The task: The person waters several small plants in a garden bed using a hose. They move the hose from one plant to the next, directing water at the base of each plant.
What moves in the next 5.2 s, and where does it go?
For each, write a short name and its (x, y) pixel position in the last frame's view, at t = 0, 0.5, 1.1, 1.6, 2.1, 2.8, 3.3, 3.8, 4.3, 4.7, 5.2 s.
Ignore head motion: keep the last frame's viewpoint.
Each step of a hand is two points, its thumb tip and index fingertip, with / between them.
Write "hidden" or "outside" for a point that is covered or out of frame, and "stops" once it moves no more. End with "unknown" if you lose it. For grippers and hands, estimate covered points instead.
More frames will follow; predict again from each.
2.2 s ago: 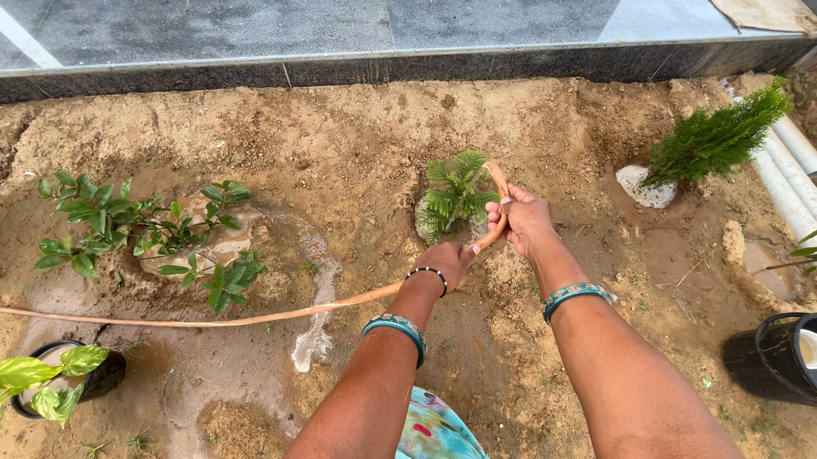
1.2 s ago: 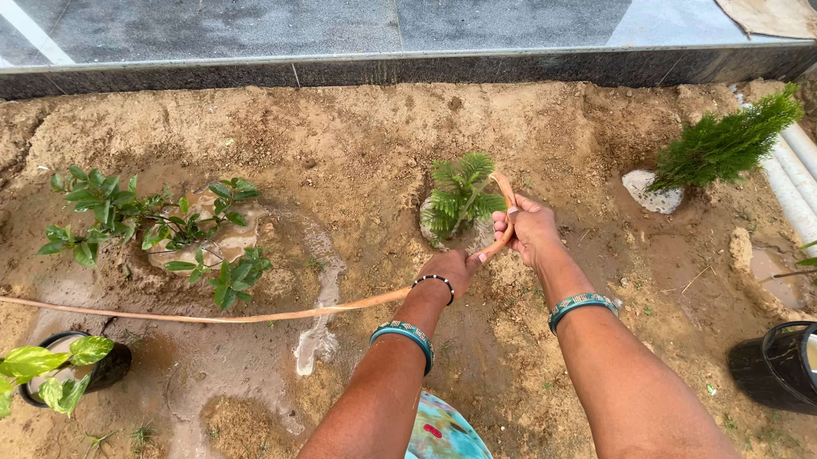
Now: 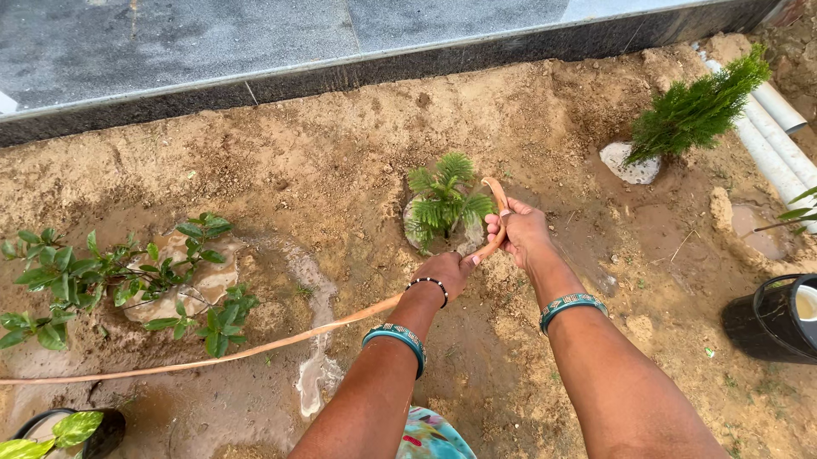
left hand: (478, 257)/(460, 274) (481, 266)/(462, 283) (489, 270)/(472, 290) (487, 269)/(472, 289) (489, 271)/(471, 294) stops
right hand: (503, 210)/(502, 199) (506, 220)/(504, 208) (512, 224)/(514, 210) (508, 224)/(508, 210) (508, 227)/(508, 211) (506, 227)/(508, 213) (506, 228)/(507, 213) (505, 230)/(509, 214) (500, 229)/(506, 213) stops

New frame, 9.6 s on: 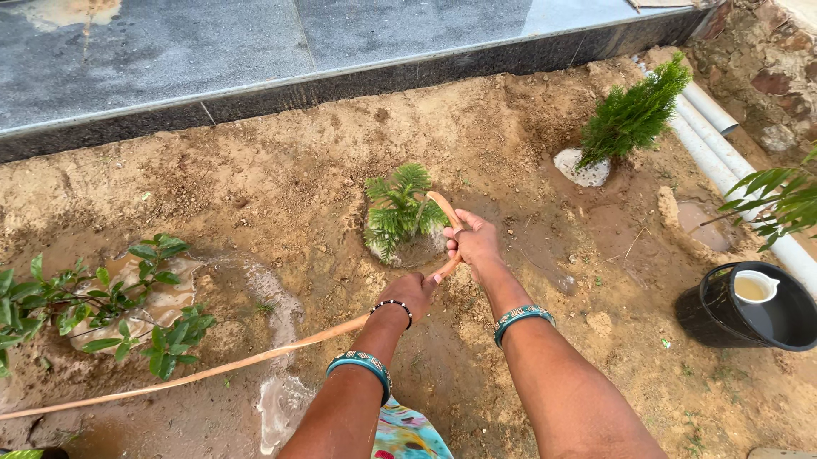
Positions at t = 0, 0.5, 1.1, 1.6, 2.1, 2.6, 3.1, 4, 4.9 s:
orange garden hose: (311, 339) (311, 342) (305, 346) (304, 348) (305, 348) (302, 350) (343, 280) (529, 205) (522, 187)
left hand: (438, 275)/(423, 296) (438, 277)/(422, 298) (431, 280)/(418, 302) (429, 275)/(417, 300) (431, 275)/(418, 300) (427, 279)/(417, 295) (497, 210)/(480, 221) (487, 236)/(476, 240) (515, 187)/(504, 200)
right hand: (454, 230)/(457, 211) (454, 231)/(457, 212) (447, 231)/(450, 214) (446, 227)/(450, 210) (445, 225)/(450, 206) (443, 226)/(447, 209) (546, 143)/(552, 127) (570, 173)/(584, 166) (558, 163)/(572, 158)

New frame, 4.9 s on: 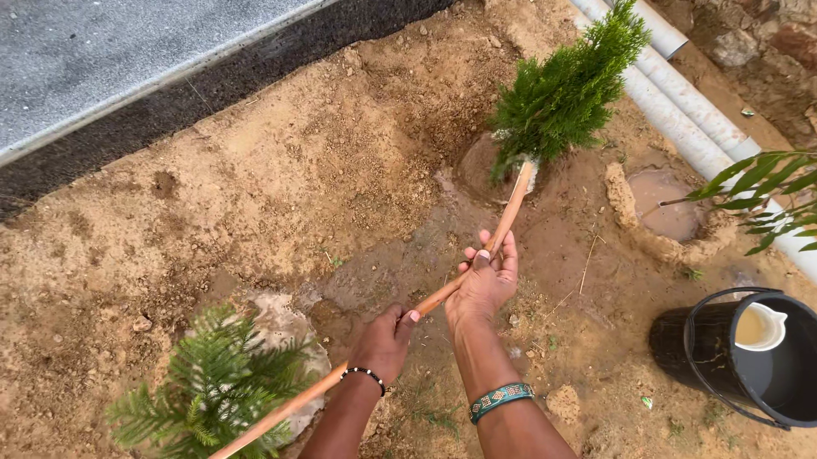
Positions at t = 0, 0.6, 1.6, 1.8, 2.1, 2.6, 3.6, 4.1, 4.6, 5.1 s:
orange garden hose: (431, 302) (436, 302) (438, 298) (440, 294) (442, 294) (445, 296) (460, 299) stops
left hand: (419, 312)/(409, 324) (424, 309)/(418, 324) (424, 306)/(419, 324) (422, 305)/(418, 321) (422, 305)/(416, 322) (421, 312)/(416, 324) (416, 327)/(414, 339) stops
right hand: (482, 247)/(504, 229) (485, 247)/(508, 230) (487, 243)/(508, 227) (487, 244)/(508, 226) (485, 245)/(505, 226) (483, 249)/(501, 229) (482, 262)/(500, 243) stops

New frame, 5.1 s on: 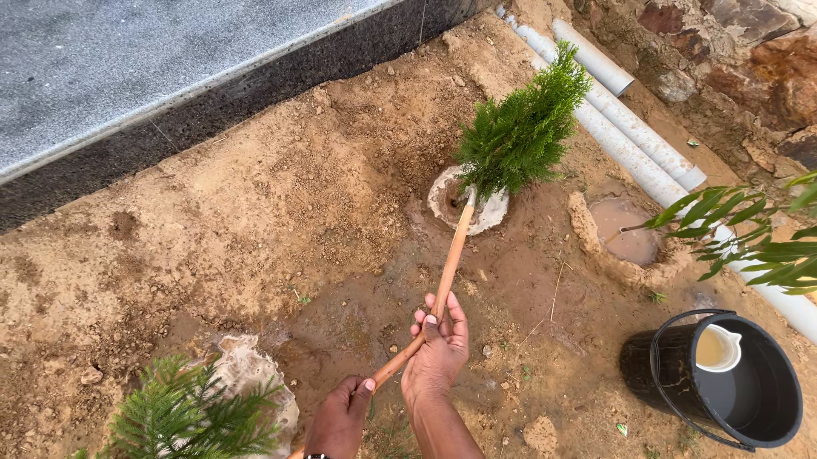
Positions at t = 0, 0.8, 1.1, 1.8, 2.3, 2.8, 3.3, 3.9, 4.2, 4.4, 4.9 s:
orange garden hose: (410, 351) (402, 355) (400, 358) (393, 366) (395, 365) (394, 366) (404, 357) (409, 337) (408, 332) (406, 334) (401, 335)
left hand: (370, 381)/(367, 394) (369, 379)/(366, 396) (370, 380)/(366, 396) (369, 381)/(367, 397) (371, 382)/(372, 397) (371, 381)/(371, 396) (369, 383)/(367, 392) (357, 378)/(357, 389) (355, 375)/(354, 390) (352, 377)/(350, 390) (351, 379)/(347, 391)
right hand: (430, 313)/(446, 293) (432, 313)/(447, 295) (432, 314)/(448, 295) (430, 317)/(447, 298) (429, 318)/(446, 298) (430, 319)/(447, 298) (429, 316)/(443, 297) (425, 307)/(438, 284) (421, 303)/(435, 279) stops

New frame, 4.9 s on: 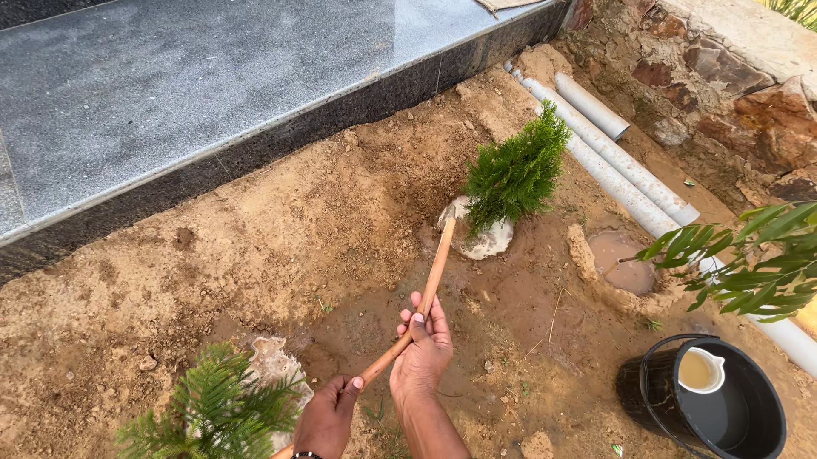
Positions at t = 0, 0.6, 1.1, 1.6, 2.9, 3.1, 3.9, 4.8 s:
orange garden hose: (403, 343) (408, 344) (408, 344) (407, 347) (407, 347) (407, 347) (408, 347) (384, 377)
left hand: (359, 380)/(355, 393) (362, 380)/(359, 394) (362, 381)/(358, 394) (362, 382)/(358, 396) (364, 381)/(360, 394) (364, 381)/(360, 396) (366, 381)/(361, 397) (369, 391)/(367, 404)

